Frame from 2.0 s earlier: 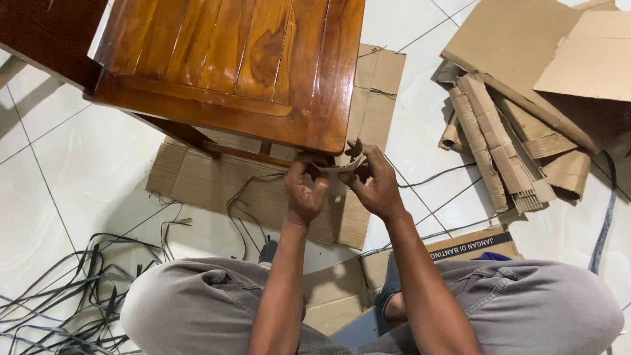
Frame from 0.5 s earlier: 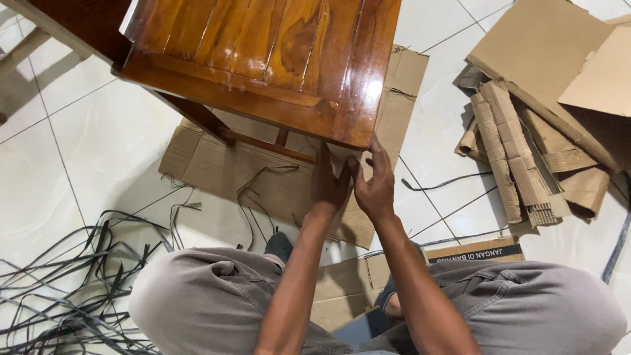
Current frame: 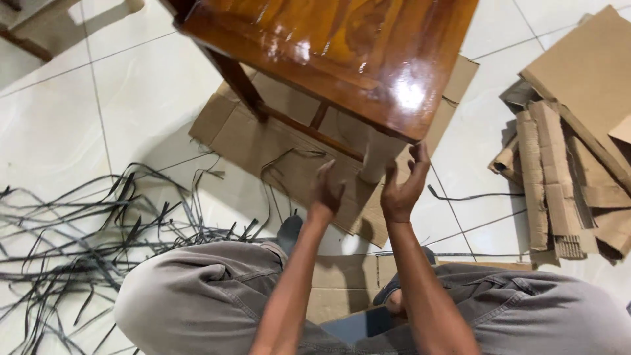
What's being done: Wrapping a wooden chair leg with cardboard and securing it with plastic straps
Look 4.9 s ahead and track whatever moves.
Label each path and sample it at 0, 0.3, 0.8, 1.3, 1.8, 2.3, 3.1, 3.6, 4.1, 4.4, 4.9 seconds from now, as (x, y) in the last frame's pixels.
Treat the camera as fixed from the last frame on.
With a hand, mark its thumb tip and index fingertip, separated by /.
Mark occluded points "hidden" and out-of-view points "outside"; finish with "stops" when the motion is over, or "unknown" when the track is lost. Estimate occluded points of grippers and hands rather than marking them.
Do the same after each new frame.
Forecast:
brown cardboard wrap: (380, 156) (380, 156) (380, 156) (380, 156) (380, 156) (380, 156) (380, 156) (380, 156) (377, 140) (377, 141) (373, 150)
short dark plastic strap: hidden (316, 219) (316, 219) (305, 215) (310, 223) (313, 220) (321, 188) (396, 154) (393, 134) (385, 134) (373, 141)
left hand: (343, 184)/(334, 160) (300, 205)/(290, 193) (290, 220)/(286, 208) (286, 218)/(285, 210) (285, 211)/(288, 205) (319, 254)/(314, 232) (301, 182)/(302, 179) (349, 157)/(338, 137) (382, 143)/(364, 116) (371, 144)/(362, 120) (356, 116)/(360, 116)
right hand: (390, 159)/(421, 139) (395, 175)/(388, 179) (327, 216)/(332, 215) (312, 244)/(307, 232) (340, 199)/(337, 193) (329, 228)/(328, 222) (331, 196)/(335, 198) (433, 151)/(438, 156) (402, 135)/(399, 132) (370, 135)/(390, 124) (369, 135)/(391, 129)

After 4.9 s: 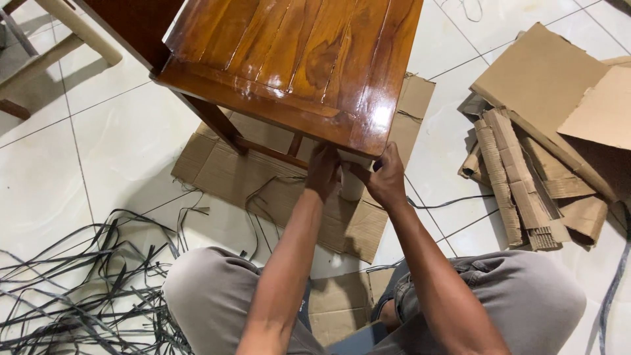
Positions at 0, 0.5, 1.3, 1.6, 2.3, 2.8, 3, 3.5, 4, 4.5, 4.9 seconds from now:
short dark plastic strap: (353, 165) (342, 170) (361, 182) (360, 182) (353, 180) stops
left hand: (335, 143)/(339, 142) (344, 174)/(344, 172) (363, 195)/(361, 195) (355, 191)/(361, 191) (352, 204)/(350, 216) (354, 198)/(353, 189) (351, 199)/(347, 211) (352, 189)/(353, 189) (353, 186)/(355, 197) (348, 193)/(355, 192) (348, 194)/(339, 208)
right hand: (346, 163)/(365, 155) (351, 166)/(369, 160) (366, 194)/(361, 196) (362, 201)/(361, 212) (356, 186)/(360, 184) (362, 187)/(357, 186) (364, 189)/(360, 187) (369, 194)/(362, 189) stops

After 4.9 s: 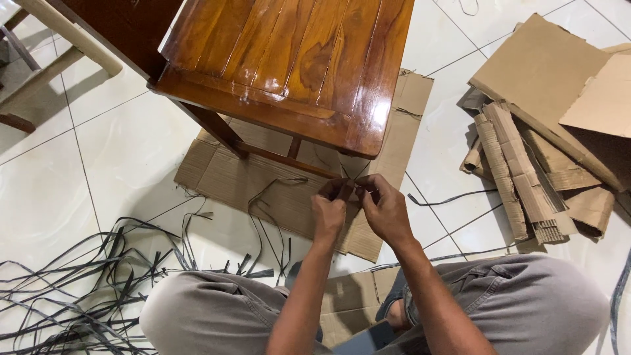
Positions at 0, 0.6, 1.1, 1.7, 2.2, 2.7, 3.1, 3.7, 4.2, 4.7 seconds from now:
short dark plastic strap: (353, 178) (351, 179) (350, 177) (352, 178) (358, 174) (361, 166) (365, 168) (365, 171) (358, 173) (365, 169)
left hand: (346, 193)/(338, 207) (345, 192)/(347, 189) (334, 192)/(338, 188) (346, 192)/(350, 180) (341, 202)/(338, 204) (339, 181)/(342, 195) (355, 202)/(346, 203) (348, 184)/(351, 182) (341, 199)/(342, 211) (357, 176)/(364, 171)
right hand: (365, 194)/(359, 186) (362, 192)/(357, 188) (365, 189)/(360, 187) (366, 187)/(359, 184) (374, 182)/(373, 176) (383, 162)/(387, 163) (384, 163)/(386, 165) (380, 178)/(377, 178) (365, 181)/(361, 177) (371, 175)/(366, 174)

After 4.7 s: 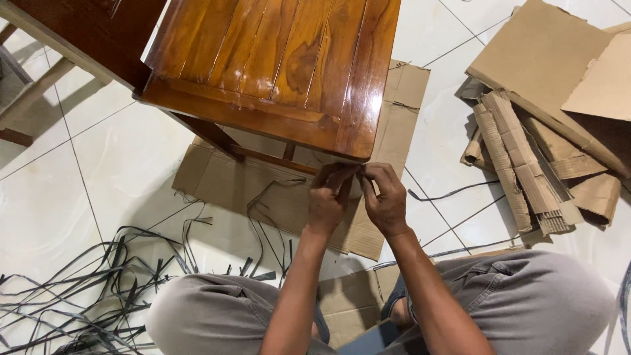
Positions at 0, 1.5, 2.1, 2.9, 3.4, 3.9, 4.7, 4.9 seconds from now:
short dark plastic strap: hidden hidden hidden (280, 249) (280, 249) (280, 249) (292, 248) (292, 238)
left hand: (350, 176)/(357, 171) (351, 179)/(354, 174) (351, 178)/(352, 175) (340, 171)/(339, 173) (327, 188)/(326, 183) (315, 233)/(313, 230) (281, 236)/(278, 233) (281, 219)/(277, 214)
right hand: (365, 174)/(359, 173) (363, 178)/(356, 179) (360, 176)/(357, 175) (375, 177)/(375, 181) (351, 212)/(350, 211) (333, 245)/(334, 244) (328, 252)/(328, 250) (326, 242)/(327, 238)

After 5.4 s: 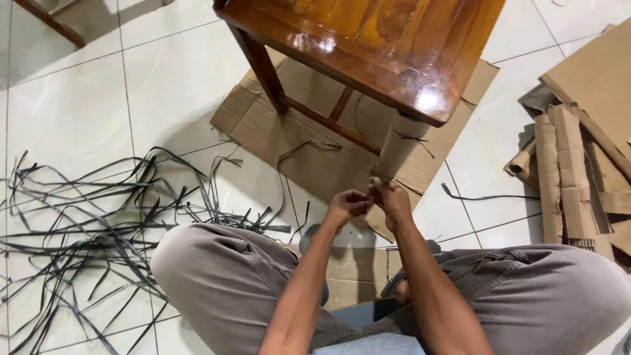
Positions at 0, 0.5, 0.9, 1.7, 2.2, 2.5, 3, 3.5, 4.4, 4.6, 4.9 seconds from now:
short dark plastic strap: (372, 195) (406, 176) (398, 133) (403, 154) (397, 176) (399, 174) (401, 167) (402, 161) stops
left hand: (369, 204)/(367, 197) (374, 176)/(374, 167) (379, 134)/(384, 124) (364, 159)/(364, 162) (390, 175)/(388, 177) (393, 176)/(392, 178) (391, 179)/(389, 177) (388, 176)/(388, 171) (386, 166)/(383, 167) (388, 167)/(385, 167) (374, 158)/(384, 163)
right hand: (374, 180)/(374, 183) (434, 168)/(433, 169) (409, 141)/(408, 137) (417, 162)/(416, 168) (397, 181)/(393, 184) (392, 187)/(389, 185) (397, 172)/(398, 169) stops

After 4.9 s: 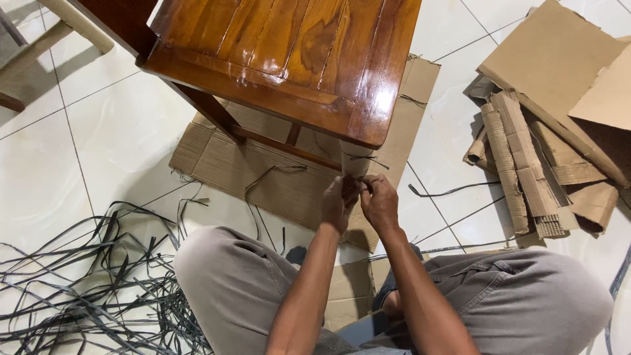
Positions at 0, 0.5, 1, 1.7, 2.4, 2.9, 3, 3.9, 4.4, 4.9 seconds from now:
left hand: (340, 176)/(351, 178) (356, 181)/(355, 179) (360, 186)/(359, 180) (350, 181)/(349, 180) (366, 193)/(365, 191) (346, 182)/(348, 178) (347, 183)/(350, 178) (354, 185)/(358, 181) (355, 186)/(356, 182) (348, 172)/(353, 175)
right hand: (362, 185)/(360, 183) (366, 184)/(364, 178) (362, 184)/(362, 182) (373, 173)/(375, 173) (373, 163)/(378, 164) (376, 177)/(380, 179) (376, 177)/(379, 179) (369, 177)/(370, 179) (361, 179)/(361, 173) (361, 178)/(361, 175)

